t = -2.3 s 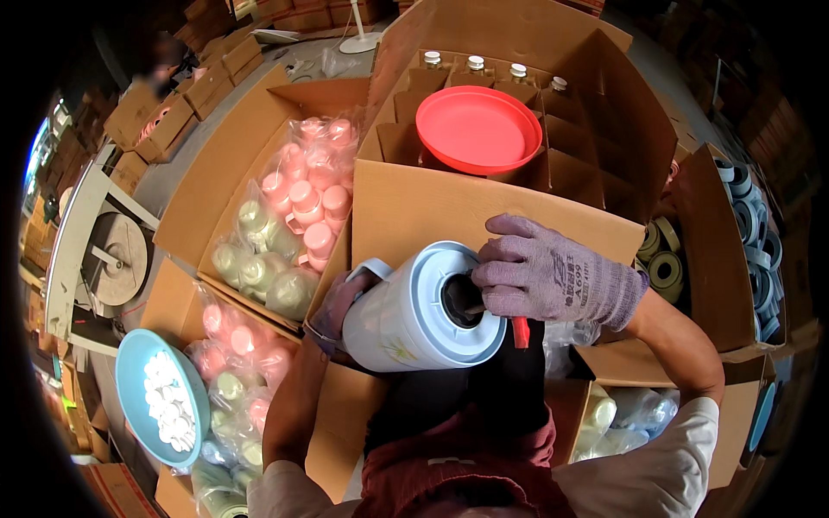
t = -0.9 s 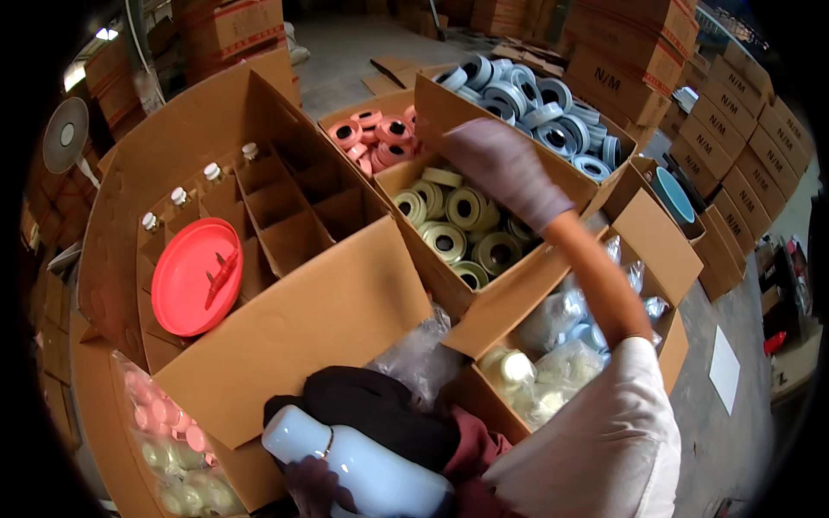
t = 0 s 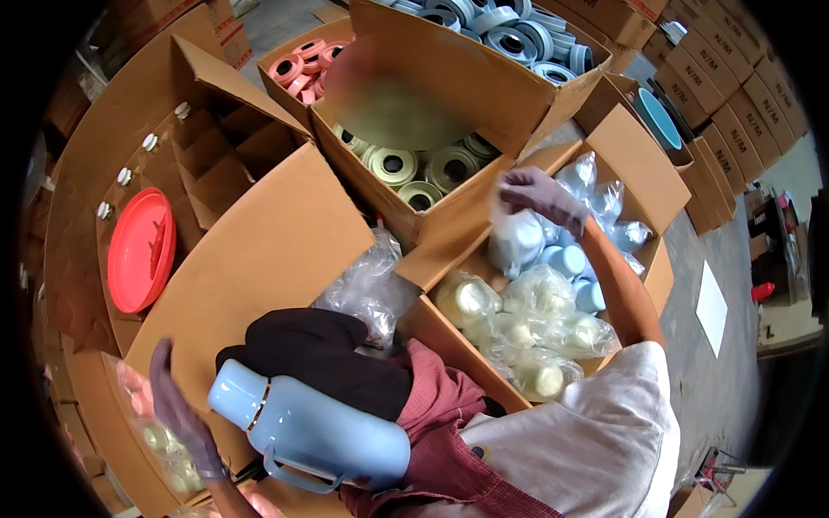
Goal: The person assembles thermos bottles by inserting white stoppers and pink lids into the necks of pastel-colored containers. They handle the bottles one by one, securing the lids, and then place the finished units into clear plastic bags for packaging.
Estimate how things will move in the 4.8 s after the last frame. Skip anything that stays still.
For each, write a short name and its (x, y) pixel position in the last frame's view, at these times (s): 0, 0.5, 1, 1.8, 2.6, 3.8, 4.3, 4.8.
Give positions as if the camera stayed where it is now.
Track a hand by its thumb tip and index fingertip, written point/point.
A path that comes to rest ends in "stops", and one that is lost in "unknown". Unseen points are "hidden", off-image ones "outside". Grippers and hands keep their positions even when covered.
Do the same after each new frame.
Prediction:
light blue thermos: (315, 431) (315, 431) (315, 431) (328, 430) (505, 214) hidden hidden hidden
clear plastic bag: (514, 231) (180, 196) (208, 261) (334, 425) (499, 208) hidden hidden hidden
light blue thermos body: (516, 246) (516, 246) (516, 246) (516, 246) hidden (233, 336) (277, 377) (294, 390)
light blue cup lid: hidden hidden (496, 278) (496, 278) hidden (321, 368) (152, 241) (144, 245)
silver glass liner with white stopper: (184, 114) (184, 114) (184, 114) (184, 114) (184, 114) (184, 114) (184, 114) (207, 102)
left hand: (177, 373)/(167, 345) (268, 293)/(213, 235) (204, 319)/(200, 307) (277, 477)/(290, 472) (499, 261)/(494, 243) (154, 341)/(169, 326) (243, 412)/(246, 400) (193, 350)/(221, 341)
right hand: (499, 194)/(505, 204) (121, 92)/(119, 102) (266, 234)/(252, 198) (477, 365)/(464, 356) (526, 251)/(535, 249) (361, 382)/(322, 363) (140, 229)/(140, 203) (203, 113)/(207, 90)

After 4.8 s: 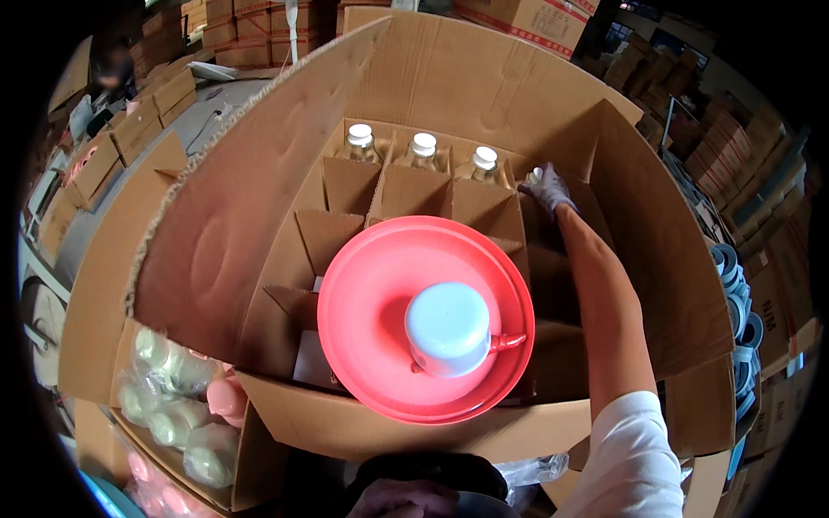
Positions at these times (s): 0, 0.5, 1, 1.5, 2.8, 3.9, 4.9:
silver glass liner with white stopper: (534, 180) (614, 233) outside outside outside hidden outside
light blue thermos base: hidden hidden hidden hidden hidden (743, 372) outside
left hand: (424, 513)/(450, 510) (480, 502)/(442, 431) outside outside outside/(424, 478) outside outside
right hand: (522, 185)/(539, 165) (707, 297)/(688, 303) outside/(517, 514) unknown

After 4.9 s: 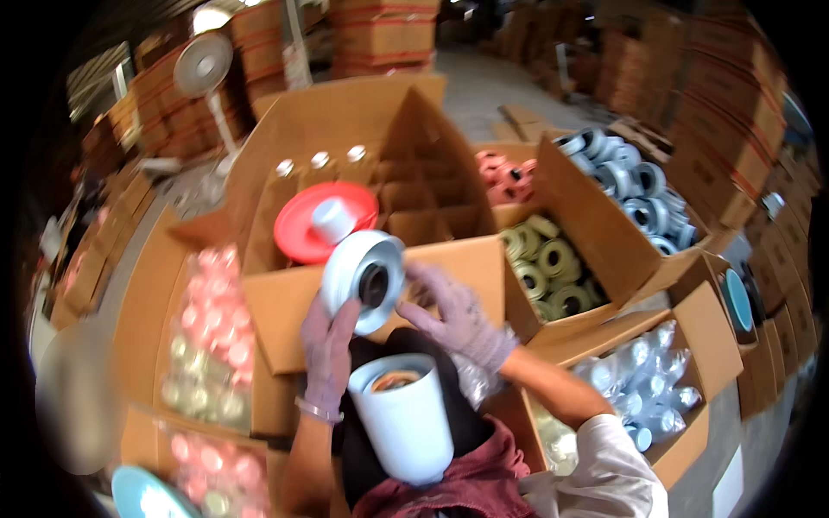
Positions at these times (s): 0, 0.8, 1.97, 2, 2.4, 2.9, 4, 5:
light blue thermos body: (404, 422) (404, 422) (448, 425) (446, 424) (452, 405) (431, 409) (417, 423) (232, 318)
light blue cup lid: (333, 219) (333, 219) (333, 219) (333, 219) (333, 219) (333, 219) (333, 219) (315, 243)
light blue thermos base: (363, 280) (387, 362) (512, 395) (510, 399) (524, 406) (498, 376) (478, 387) (176, 299)
left hand: (355, 309)/(348, 282) (373, 407)/(382, 364) (399, 434)/(406, 410) (395, 427)/(399, 403) (450, 418)/(456, 408) (399, 398)/(399, 388) (374, 397)/(377, 391) (245, 354)/(251, 329)
right hand: (401, 313)/(394, 286) (414, 325)/(394, 331) (505, 384)/(491, 368) (504, 386)/(490, 365) (503, 373)/(473, 369) (507, 360)/(486, 333) (486, 402)/(450, 332) (321, 268)/(310, 210)

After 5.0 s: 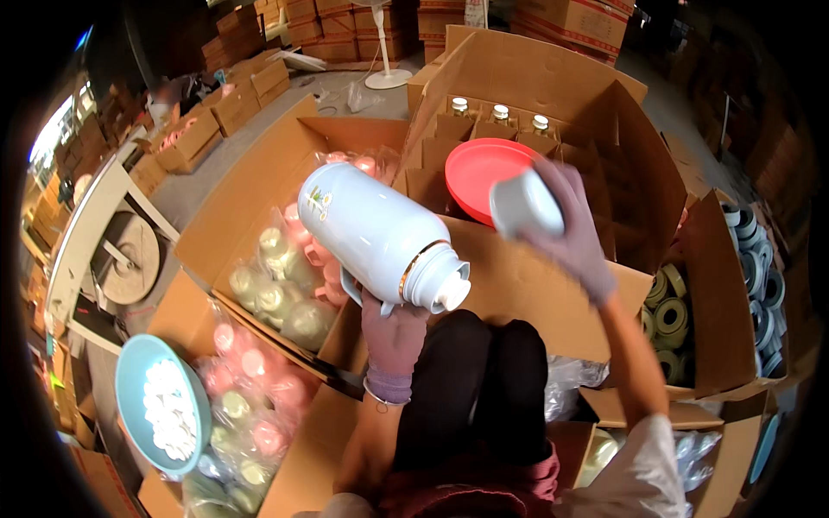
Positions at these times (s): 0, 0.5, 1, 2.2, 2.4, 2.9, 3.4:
red pronged wrench: (534, 197) (534, 197) (534, 197) (542, 322) (541, 373) (597, 240) (562, 211)
light blue thermos body: (376, 236) (417, 243) (444, 246) (431, 350) (436, 354) (448, 350) (518, 441)
light blue cup lid: (525, 206) (509, 296) (521, 321) hidden hidden (390, 249) (501, 357)
light blue thermos base: (315, 189) (351, 198) (383, 191) (473, 329) (490, 345) (488, 401) hidden
left hand: (373, 281)/(392, 257) (414, 294)/(445, 269) (435, 305)/(452, 280) (411, 347)/(410, 318) (415, 328)/(418, 312) (403, 283)/(405, 267) (496, 438)/(493, 420)
right hand: (515, 234)/(528, 167) (503, 339)/(525, 294) (514, 347)/(529, 301) (528, 319)/(521, 307) (523, 360)/(527, 344) (576, 252)/(585, 243) (601, 311)/(607, 303)

